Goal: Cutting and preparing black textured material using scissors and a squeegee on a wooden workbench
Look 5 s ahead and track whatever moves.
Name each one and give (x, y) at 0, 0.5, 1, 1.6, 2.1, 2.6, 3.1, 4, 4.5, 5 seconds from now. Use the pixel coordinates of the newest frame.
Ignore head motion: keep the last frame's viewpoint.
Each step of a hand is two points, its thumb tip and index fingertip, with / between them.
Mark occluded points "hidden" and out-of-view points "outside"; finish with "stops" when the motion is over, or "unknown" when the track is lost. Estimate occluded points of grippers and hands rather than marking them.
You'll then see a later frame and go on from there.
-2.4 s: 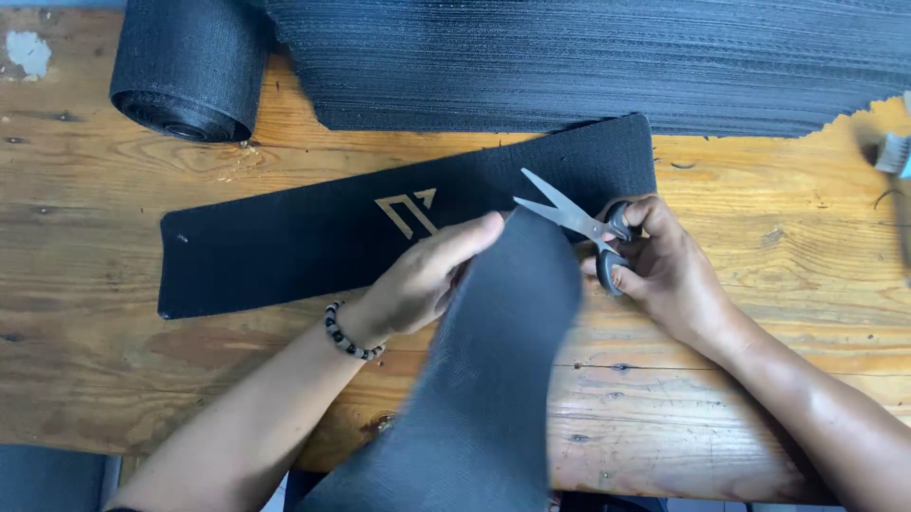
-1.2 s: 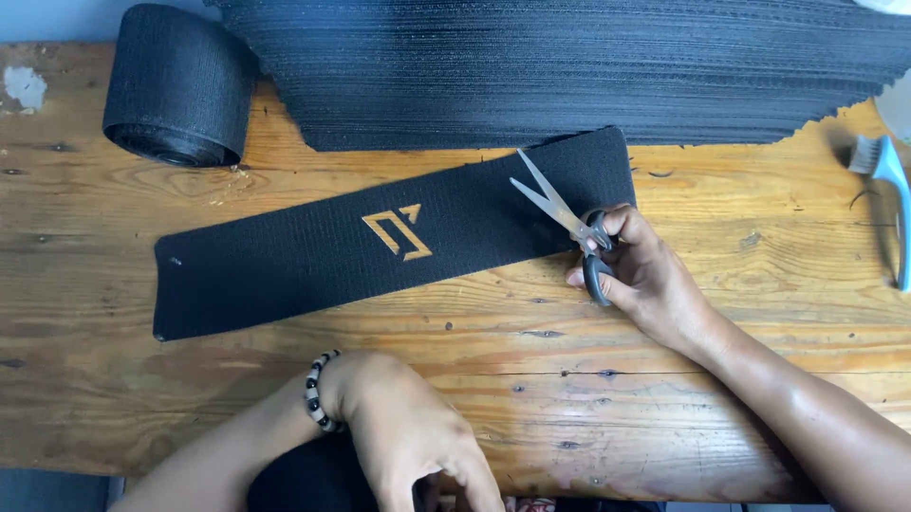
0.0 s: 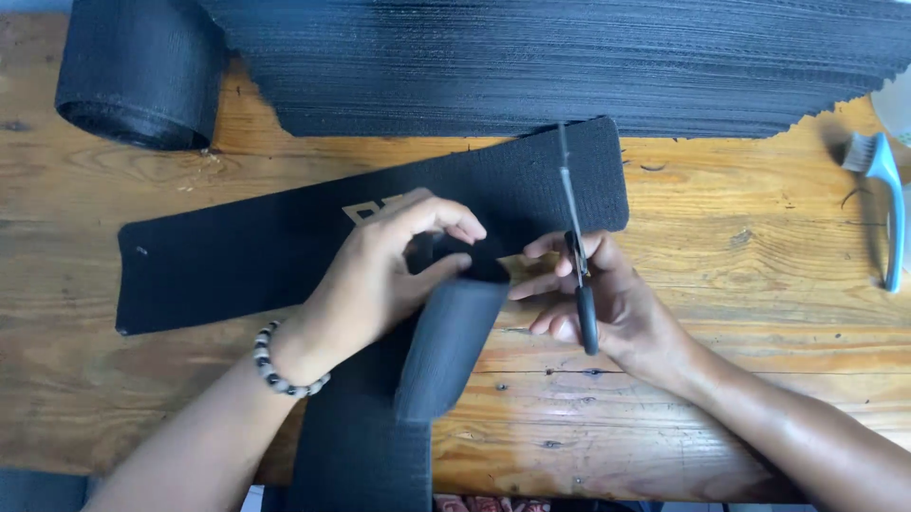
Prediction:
black-handled scissors: (578, 249) (572, 243) (598, 234) (565, 287) (719, 279) (705, 196) (588, 267) (587, 265) (645, 233) (556, 304)
plain black textured strip: (391, 384) (392, 426) (385, 434) (412, 442) (438, 381) (448, 360) (419, 397) (431, 410) (433, 411) (424, 413)
black strip with gold logo: (376, 230) (376, 230) (376, 230) (376, 230) (396, 277) (413, 273) stops
left hand: (469, 261)/(475, 236) (483, 273)/(500, 238) (494, 281)/(503, 248) (531, 325)/(538, 294) (486, 267)/(501, 250) (486, 299)/(491, 192) (500, 292)/(504, 270) (509, 310)/(513, 275) (512, 320)/(520, 294) (501, 314)/(506, 305)
right hand: (557, 328)/(567, 275) (543, 324)/(556, 273) (547, 313)/(566, 242) (531, 319)/(557, 283) (634, 248)/(703, 230) (629, 237)/(667, 207) (549, 303)/(584, 260) (560, 298)/(600, 244) (587, 253)/(627, 225) (572, 327)/(572, 285)

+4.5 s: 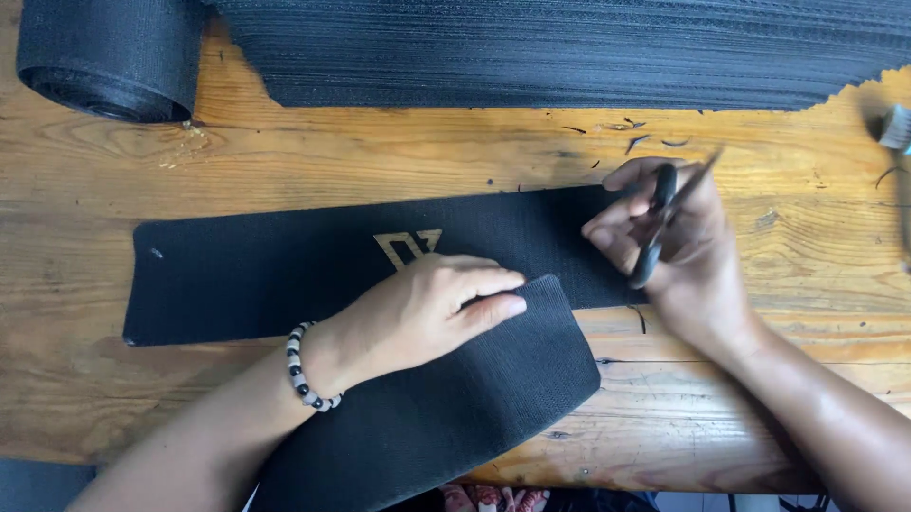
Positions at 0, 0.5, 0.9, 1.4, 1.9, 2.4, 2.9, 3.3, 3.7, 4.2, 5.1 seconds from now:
black-handled scissors: (665, 216) (565, 292) (690, 213) (696, 260) (732, 205) (735, 218) (723, 227) (698, 207) (607, 230) (597, 230) (596, 231)
plain black textured strip: (434, 405) (425, 407) (450, 374) (437, 384) (457, 386) (471, 405) (492, 399) (473, 386) (461, 374) (472, 370) (480, 375)
left hand: (518, 310)/(526, 281) (507, 303)/(512, 293) (458, 203)/(530, 248) (515, 262)/(540, 234) (491, 296)/(528, 216) (502, 253)/(514, 248) (498, 266)/(550, 277) (487, 257)/(513, 191) (470, 241)/(485, 170) (484, 253)/(488, 180) (490, 262)/(497, 192)
right hand: (599, 237)/(645, 208) (581, 315)/(583, 272) (604, 245)/(658, 203) (605, 263)/(654, 224) (624, 255)/(654, 210) (599, 273)/(636, 213) (593, 256)/(643, 215) (593, 254)/(622, 231) (579, 288)/(603, 249) (574, 273)/(614, 240) (576, 275)/(619, 242)

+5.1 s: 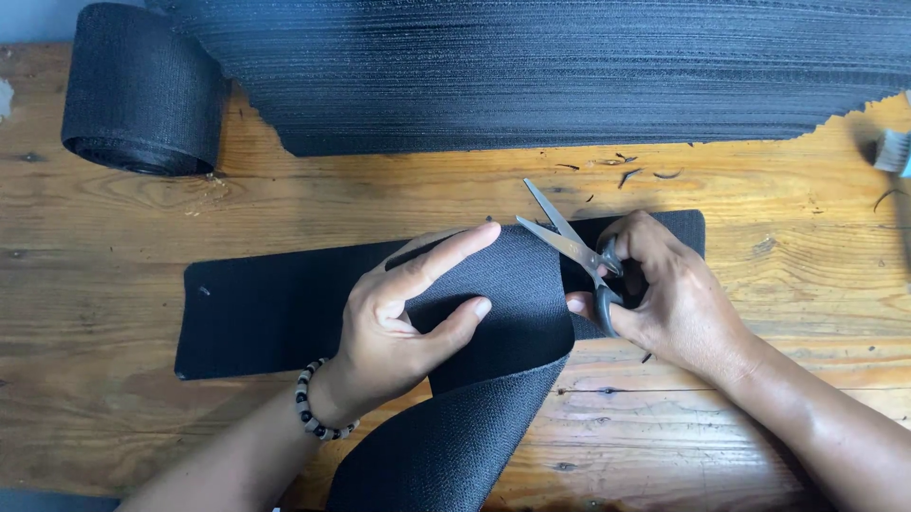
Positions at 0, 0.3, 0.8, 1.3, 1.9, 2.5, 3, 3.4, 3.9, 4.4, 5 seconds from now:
black-handled scissors: (592, 262) (593, 263) (593, 262) (594, 263) (595, 267) (649, 211) (698, 176) (749, 148) (790, 199) (734, 202) (736, 214)
plain black textured strip: (477, 410) (479, 410) (480, 410) (480, 411) (481, 411) (479, 411) (463, 417) (452, 457) (427, 470) (452, 478) (456, 484)
left hand: (485, 300)/(488, 235) (486, 301)/(492, 235) (487, 302)/(494, 237) (489, 301)/(495, 236) (490, 304)/(496, 239) (489, 303)/(494, 235) (481, 288)/(499, 237) (482, 302)/(505, 247) (470, 288)/(494, 236) (472, 303)/(443, 196) (476, 298)/(456, 198)
right hand: (574, 304)/(615, 271) (575, 305)/(613, 271) (575, 306)/(613, 274) (576, 306)/(615, 275) (577, 307)/(616, 276) (600, 255)/(630, 237) (643, 221)/(676, 202) (714, 208)/(780, 165) (808, 256)/(838, 197) (802, 218)/(794, 177) (784, 202)/(781, 181)

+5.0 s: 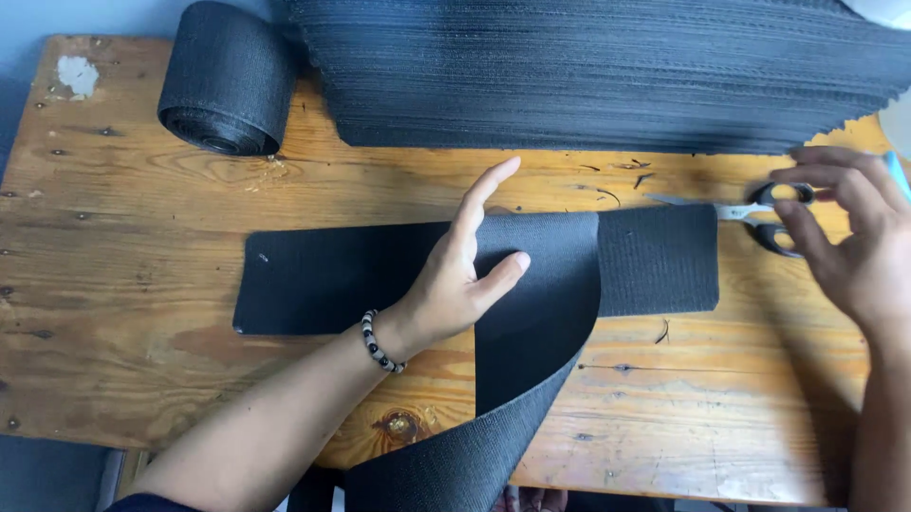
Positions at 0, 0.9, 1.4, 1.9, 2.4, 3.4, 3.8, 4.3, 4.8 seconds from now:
black-handled scissors: (737, 212) (737, 212) (737, 212) (737, 212) (737, 212) (732, 208) (729, 212) (711, 231) (646, 287)
plain black textured strip: (498, 420) (529, 397) (525, 399) (527, 395) (528, 398) (533, 386) (535, 385) stops
left hand: (521, 257)/(509, 168) (546, 277)/(547, 202) (542, 272)/(549, 203) (542, 276)/(554, 213) (544, 278)/(553, 221) (541, 265)/(569, 271) (542, 269)/(577, 261) (534, 279)/(570, 281) (539, 285)/(553, 316)
right hand: (783, 195)/(781, 177) (621, 279)/(600, 250) (622, 277)/(600, 252) (616, 283)/(604, 261) (618, 281)/(612, 262) (772, 237)/(778, 191) (772, 242)/(780, 223) (741, 291)/(756, 233) (687, 333)/(694, 256)

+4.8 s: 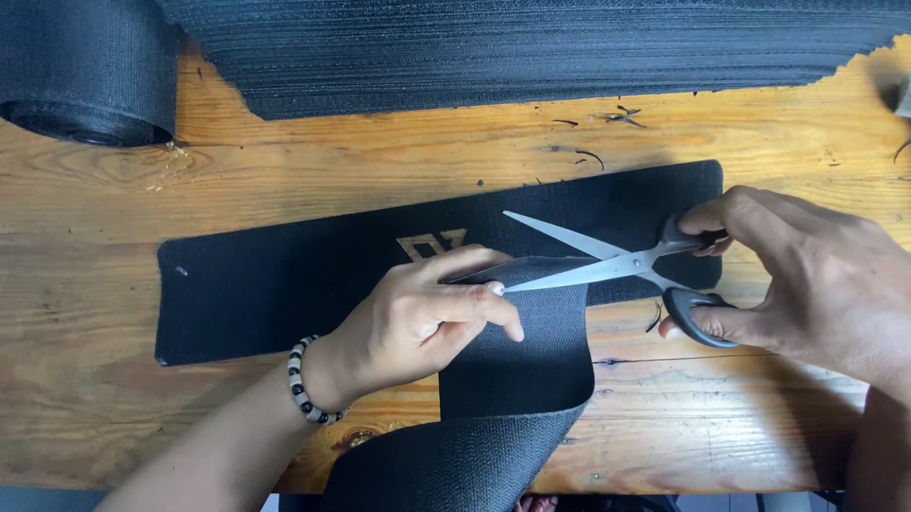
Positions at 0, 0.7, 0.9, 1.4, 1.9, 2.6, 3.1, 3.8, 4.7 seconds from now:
black-handled scissors: (636, 263) (639, 272) (638, 273) (635, 271) (636, 273) (634, 275) (637, 279) stops
left hand: (497, 300)/(516, 334) (500, 303)/(506, 338) (500, 302)/(506, 337) (501, 302)/(501, 337) (500, 303)/(495, 337) (497, 307)/(496, 345) (499, 310)/(488, 349) stops
right hand: (683, 320)/(692, 230) (671, 328)/(694, 234) (671, 331)/(692, 234) (679, 323)/(694, 234) (677, 326)/(694, 234) (685, 324)/(689, 239) (670, 337)/(689, 247) (675, 340)/(691, 245) (667, 334)/(696, 254)

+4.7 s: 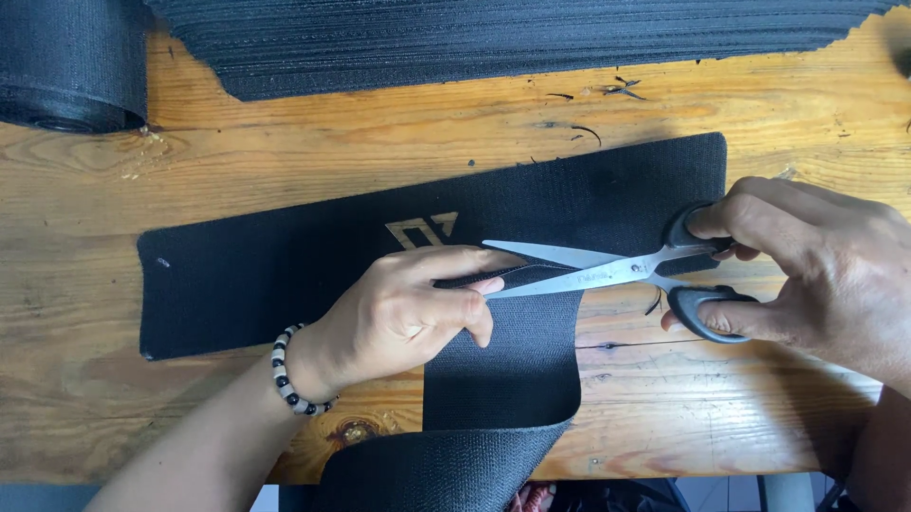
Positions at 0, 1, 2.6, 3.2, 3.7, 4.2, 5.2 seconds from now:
black-handled scissors: (639, 267) (655, 262) hidden (840, 115) stops
plain black textured strip: (478, 428) (477, 432) (466, 415) (444, 390) (433, 367) (437, 371) (435, 390)
black strip with gold logo: (424, 245) (424, 245) (424, 245) (424, 245) (439, 276) (431, 275) (453, 297)
left hand: (496, 301)/(479, 340) (493, 296)/(478, 338) (476, 253)/(494, 254) (426, 191)/(441, 183) (416, 176)/(430, 164) (432, 191)/(445, 170) (459, 203)/(464, 193)

